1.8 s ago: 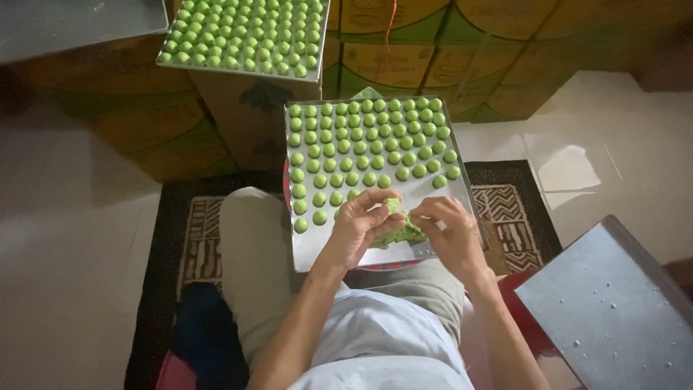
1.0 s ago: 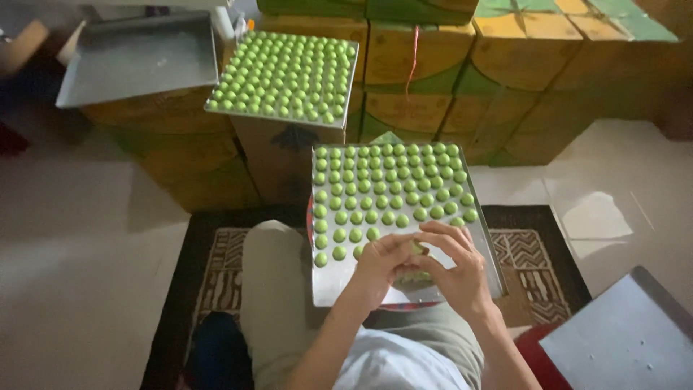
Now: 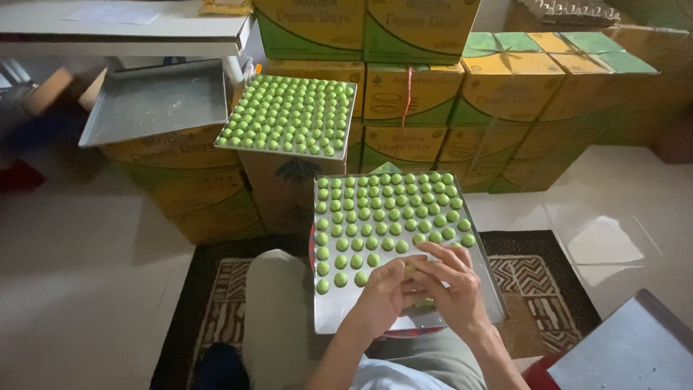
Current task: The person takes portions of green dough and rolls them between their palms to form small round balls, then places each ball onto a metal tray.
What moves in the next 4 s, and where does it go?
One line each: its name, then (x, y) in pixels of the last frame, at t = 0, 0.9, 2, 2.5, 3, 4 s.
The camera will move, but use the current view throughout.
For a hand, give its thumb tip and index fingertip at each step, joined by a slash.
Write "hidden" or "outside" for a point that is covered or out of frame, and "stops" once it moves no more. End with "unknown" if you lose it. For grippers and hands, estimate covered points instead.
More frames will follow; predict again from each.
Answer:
left hand: (401, 263)/(424, 263) (406, 272)/(421, 269) (401, 264)/(424, 270) (387, 251)/(428, 255) (371, 239)/(422, 226) (361, 239)/(403, 226)
right hand: (418, 271)/(415, 267) (416, 279)/(408, 266) (419, 275)/(410, 254) (420, 275)/(413, 257) (392, 293)/(385, 259) (391, 331)/(366, 288)

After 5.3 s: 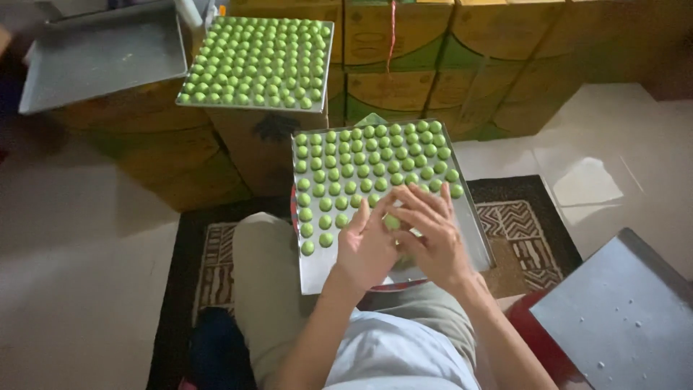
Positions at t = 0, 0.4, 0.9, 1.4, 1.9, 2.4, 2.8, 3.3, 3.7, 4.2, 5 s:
green dough ball: (392, 221) (404, 222) (401, 222) (402, 224) (389, 233) (392, 229) (394, 226) (397, 222) (389, 219) (391, 225) (365, 207)
left hand: (358, 200)/(396, 188) (399, 202)/(420, 221) (399, 204)/(411, 224) (385, 208)/(418, 219) (367, 203)/(400, 199) (332, 202)/(373, 186) (335, 197)/(377, 183) (390, 217)/(406, 207) (383, 214)/(393, 210) (387, 220)/(394, 214) (359, 204)/(366, 195)
right hand: (390, 233)/(387, 209) (392, 236)/(397, 214) (394, 234)/(397, 210) (394, 237)/(397, 214) (382, 246)/(380, 220) (387, 268)/(360, 259) (392, 272)/(361, 243) (391, 239)/(394, 209) (419, 252)/(417, 239) (427, 259)/(424, 255) (438, 240)/(429, 234)

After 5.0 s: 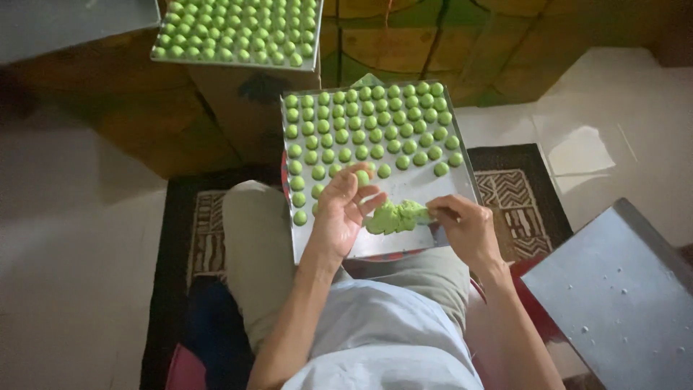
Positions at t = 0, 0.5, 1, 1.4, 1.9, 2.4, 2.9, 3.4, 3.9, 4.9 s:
green dough ball: (362, 178) (389, 190) (394, 192) (395, 196) (392, 197) hidden hidden hidden (360, 218) (381, 210)
left hand: (356, 174)/(363, 165) (384, 191)/(387, 176) (390, 196)/(397, 180) (390, 190)/(397, 173) (378, 185)/(402, 181) (344, 184)/(391, 164) (319, 174)/(377, 153) (323, 176)/(377, 158) (314, 174)/(369, 155) (352, 186)/(392, 172)
right hand: (437, 213)/(427, 206) (417, 197)/(420, 192) (393, 198)/(391, 180) (386, 209)/(397, 172) (392, 205)/(389, 189) (352, 282)/(331, 228) (358, 262)/(347, 206) (353, 291)/(334, 239) (368, 261)/(359, 218) (376, 223)/(375, 193)

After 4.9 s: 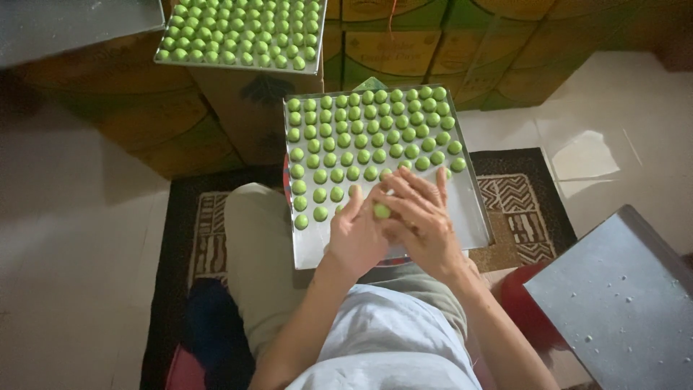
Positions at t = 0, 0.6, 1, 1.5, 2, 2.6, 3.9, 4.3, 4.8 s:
green dough ball: (382, 210) (396, 208) (399, 210) (363, 234) (366, 228) (370, 221) (423, 182) stops
left hand: (354, 187)/(393, 172) (388, 189)/(410, 217) (384, 195)/(406, 222) (313, 178)/(358, 162) (329, 182)/(376, 167) (338, 176)/(390, 164) (379, 211)/(392, 204) stops
right hand: (377, 223)/(376, 194) (379, 227)/(392, 189) (383, 224)/(392, 198) (369, 266)/(356, 220) (373, 274)/(352, 231) (365, 241)/(364, 206) (413, 189)/(426, 173) (429, 192)/(426, 184) (429, 160)/(418, 153)

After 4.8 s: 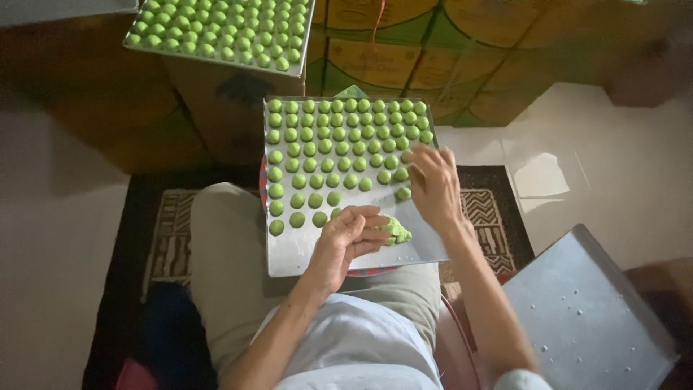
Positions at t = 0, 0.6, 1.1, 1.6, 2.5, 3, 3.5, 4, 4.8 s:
green dough ball: (364, 105) (374, 109) (378, 133) (381, 172) hidden hidden (366, 191) (378, 192) (372, 189)
left hand: (364, 215)/(377, 210) (380, 218)/(395, 218) (364, 173)/(365, 155) (376, 176)/(381, 189) (303, 165)/(357, 146) (317, 161)/(372, 147) (340, 165)/(384, 156) (378, 184)/(397, 186) (371, 189)/(381, 181)
right hand: (412, 168)/(402, 160) (372, 107)/(379, 111) (382, 148)/(383, 128) (375, 190)/(379, 166) (356, 216)/(341, 198) (347, 263)/(329, 214) (368, 203)/(368, 184) (379, 205)/(378, 186) (391, 220)/(391, 214)

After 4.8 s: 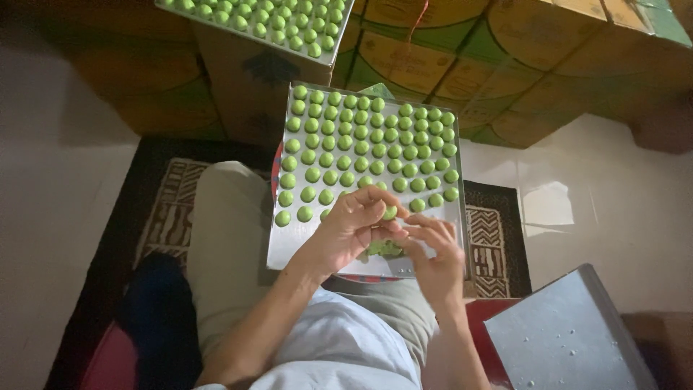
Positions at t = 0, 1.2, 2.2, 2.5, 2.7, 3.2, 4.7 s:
left hand: (387, 206)/(398, 199) (329, 175)/(387, 164) (312, 170)/(366, 153) (319, 175)/(370, 161) (332, 173)/(388, 175) (341, 165)/(390, 167) (309, 170)/(358, 154)
right hand: (400, 240)/(401, 234) (367, 238)/(352, 208) (362, 265)/(351, 224) (364, 257)/(353, 230) (375, 249)/(344, 228) (368, 221)/(376, 195) (379, 253)/(340, 231)

